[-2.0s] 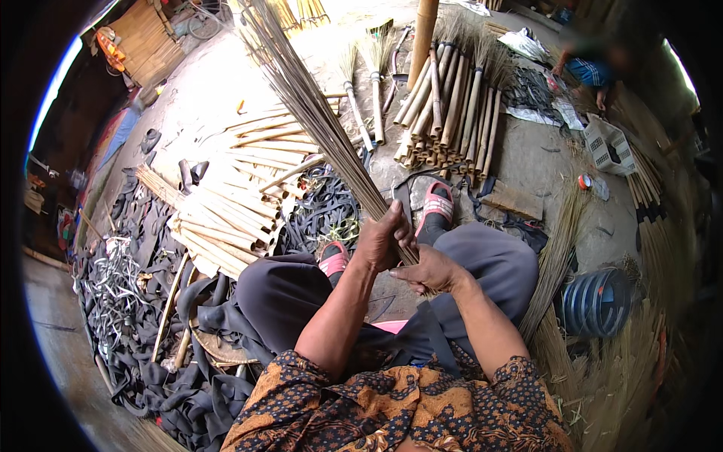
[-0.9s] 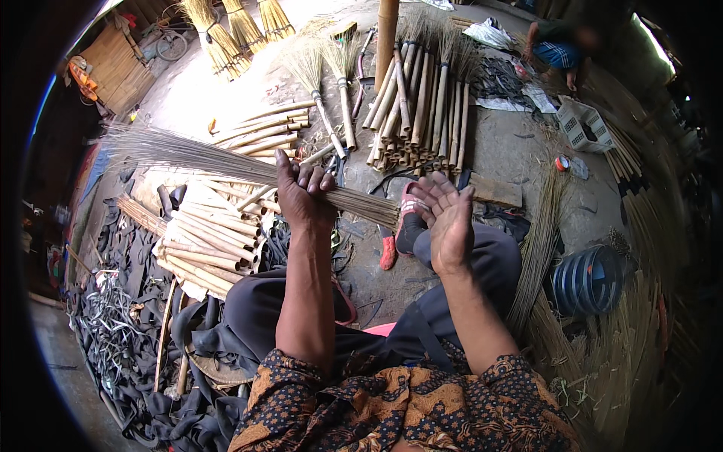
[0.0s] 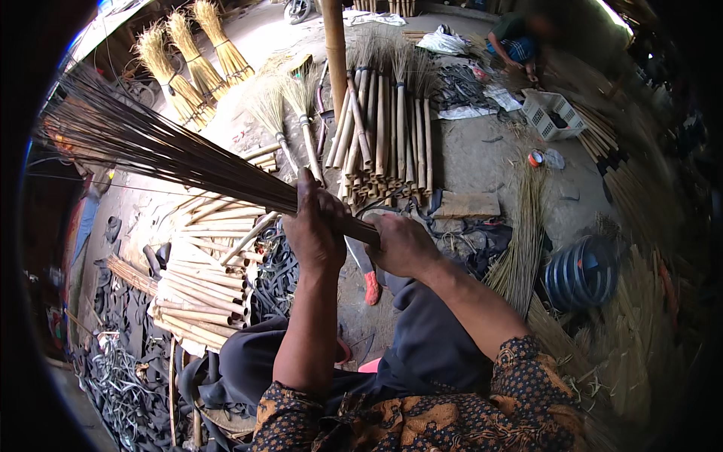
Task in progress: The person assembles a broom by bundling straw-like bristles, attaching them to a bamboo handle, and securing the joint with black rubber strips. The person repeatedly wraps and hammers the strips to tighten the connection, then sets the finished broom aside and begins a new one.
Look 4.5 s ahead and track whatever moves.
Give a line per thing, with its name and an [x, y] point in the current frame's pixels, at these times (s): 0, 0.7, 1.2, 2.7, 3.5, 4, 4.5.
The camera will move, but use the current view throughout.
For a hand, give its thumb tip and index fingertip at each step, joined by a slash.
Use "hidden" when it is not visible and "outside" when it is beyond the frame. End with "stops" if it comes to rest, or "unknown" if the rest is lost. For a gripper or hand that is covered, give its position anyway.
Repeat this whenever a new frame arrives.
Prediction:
bundle of straw-like bristles: [232, 176] [446, 129] [462, 134] [296, 136] [253, 289] [235, 307] [237, 301]
bamboo broom handle with bound bristles: hidden [351, 155] [354, 156] [293, 182] [280, 299] [288, 307] [284, 307]
left hand: [304, 173]/[320, 190] [351, 182]/[355, 192] [362, 178]/[345, 181] [250, 194]/[265, 179] [235, 309]/[255, 281] [257, 286]/[256, 289] [258, 287]/[257, 288]
right hand: [368, 246]/[365, 221] [427, 191]/[424, 192] [439, 212]/[437, 213] [327, 246]/[340, 239] [324, 278]/[316, 269] [298, 290]/[295, 280] [276, 299]/[275, 292]

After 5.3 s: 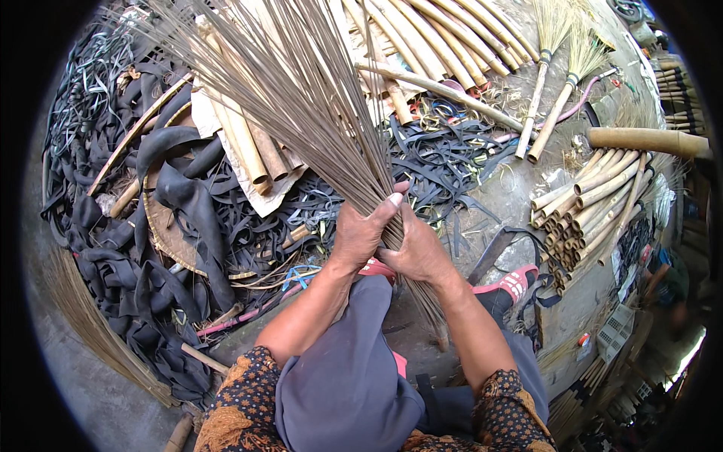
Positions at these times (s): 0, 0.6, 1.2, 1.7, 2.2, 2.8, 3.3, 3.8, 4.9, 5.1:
bundle of straw-like bristles: [354, 169] [362, 172] [369, 165] [373, 167] [366, 164] [383, 166] [267, 201] [347, 231] [370, 240] [371, 243]
bamboo broom handle with bound bristles: [411, 277] [418, 277] [418, 282] [422, 281] [420, 280] [420, 286] [412, 289] [507, 193] [482, 175] [477, 185]
black rubber strip: hidden hidden hidden hidden hidden hidden hidden hidden [510, 224] [487, 232]
left hand: [399, 197]/[395, 183] [408, 205]/[400, 177] [409, 197]/[404, 191] [414, 203]/[409, 183] [409, 189]/[398, 182] [410, 194]/[397, 171] [266, 246]/[250, 187] [303, 277]/[293, 243] [375, 255]/[363, 234] [376, 256]/[366, 237]
right hand: [375, 245]/[387, 203] [382, 254]/[372, 220] [383, 236]/[387, 204] [386, 243]/[383, 222] [381, 235]/[390, 205] [384, 235]/[385, 219] [297, 227]/[307, 211] [316, 244]/[323, 242] [510, 233]/[515, 226] [485, 239]/[486, 239]

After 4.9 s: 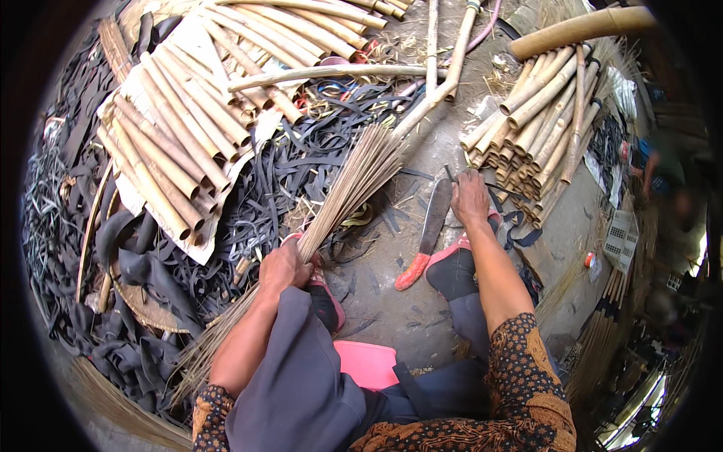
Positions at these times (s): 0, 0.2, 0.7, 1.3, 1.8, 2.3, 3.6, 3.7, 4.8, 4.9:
bundle of straw-like bristles: [303, 249] [306, 251] [298, 270] [327, 282] [309, 267] [310, 269] [303, 283] [302, 281] [311, 271] [311, 273]
bamboo broom handle with bound bristles: [393, 138] [392, 150] [389, 169] [446, 166] [399, 159] [399, 172] [396, 173] [396, 173] [391, 161] [393, 163]
black rubber strip: [450, 175] [419, 196] [321, 238] [346, 274] [312, 238] [338, 255] [328, 258] [330, 259] [327, 255] [332, 252]
left hand: [312, 262]/[295, 245] [315, 262]/[300, 247] [309, 253]/[303, 235] [340, 310]/[340, 297] [323, 266]/[313, 252] [339, 258]/[320, 253] [334, 267]/[321, 256] [334, 267]/[321, 256] [332, 261]/[321, 251] [333, 260]/[322, 253]
right hand: [453, 184]/[456, 176] [419, 204]/[422, 202] [317, 234]/[329, 251] [342, 251]/[348, 253] [315, 228]/[322, 244] [359, 265]/[356, 279] [328, 249]/[330, 240] [329, 248]/[330, 240] [338, 265]/[344, 259] [344, 260]/[351, 254]

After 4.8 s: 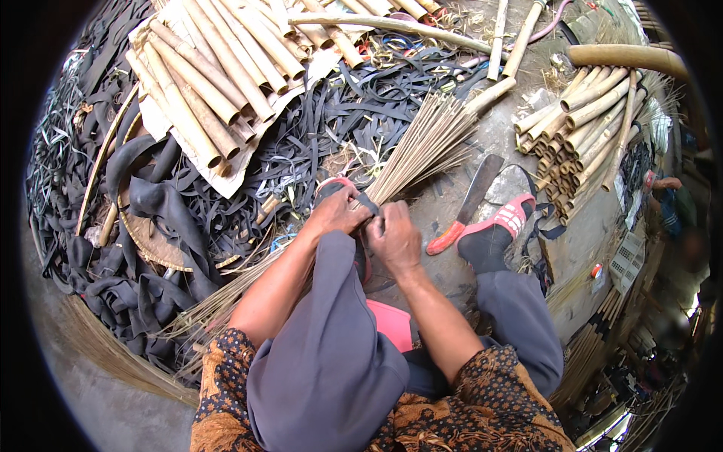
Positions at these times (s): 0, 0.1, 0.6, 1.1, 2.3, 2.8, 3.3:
bamboo broom handle with bound bristles: [448, 124] [450, 127] [448, 127] [455, 132] [452, 147] [453, 150] [445, 154]
black rubber strip: [369, 205] [373, 203] [374, 208] [381, 194] hidden hidden hidden
machete with red handle: [468, 208] [468, 208] [468, 208] [468, 208] [493, 214] [505, 191] [480, 188]
left hand: [371, 212]/[359, 200] [372, 212]/[359, 203] [373, 203]/[362, 203] [398, 208]/[374, 183] [380, 213]/[368, 189] [372, 205]/[367, 193] [370, 201]/[366, 193]
right hand: [378, 217]/[386, 212] [385, 213]/[394, 208] [368, 221]/[375, 219] [414, 223]/[422, 218] [475, 217]/[475, 220] [496, 193]/[494, 198] [474, 196]/[479, 202]

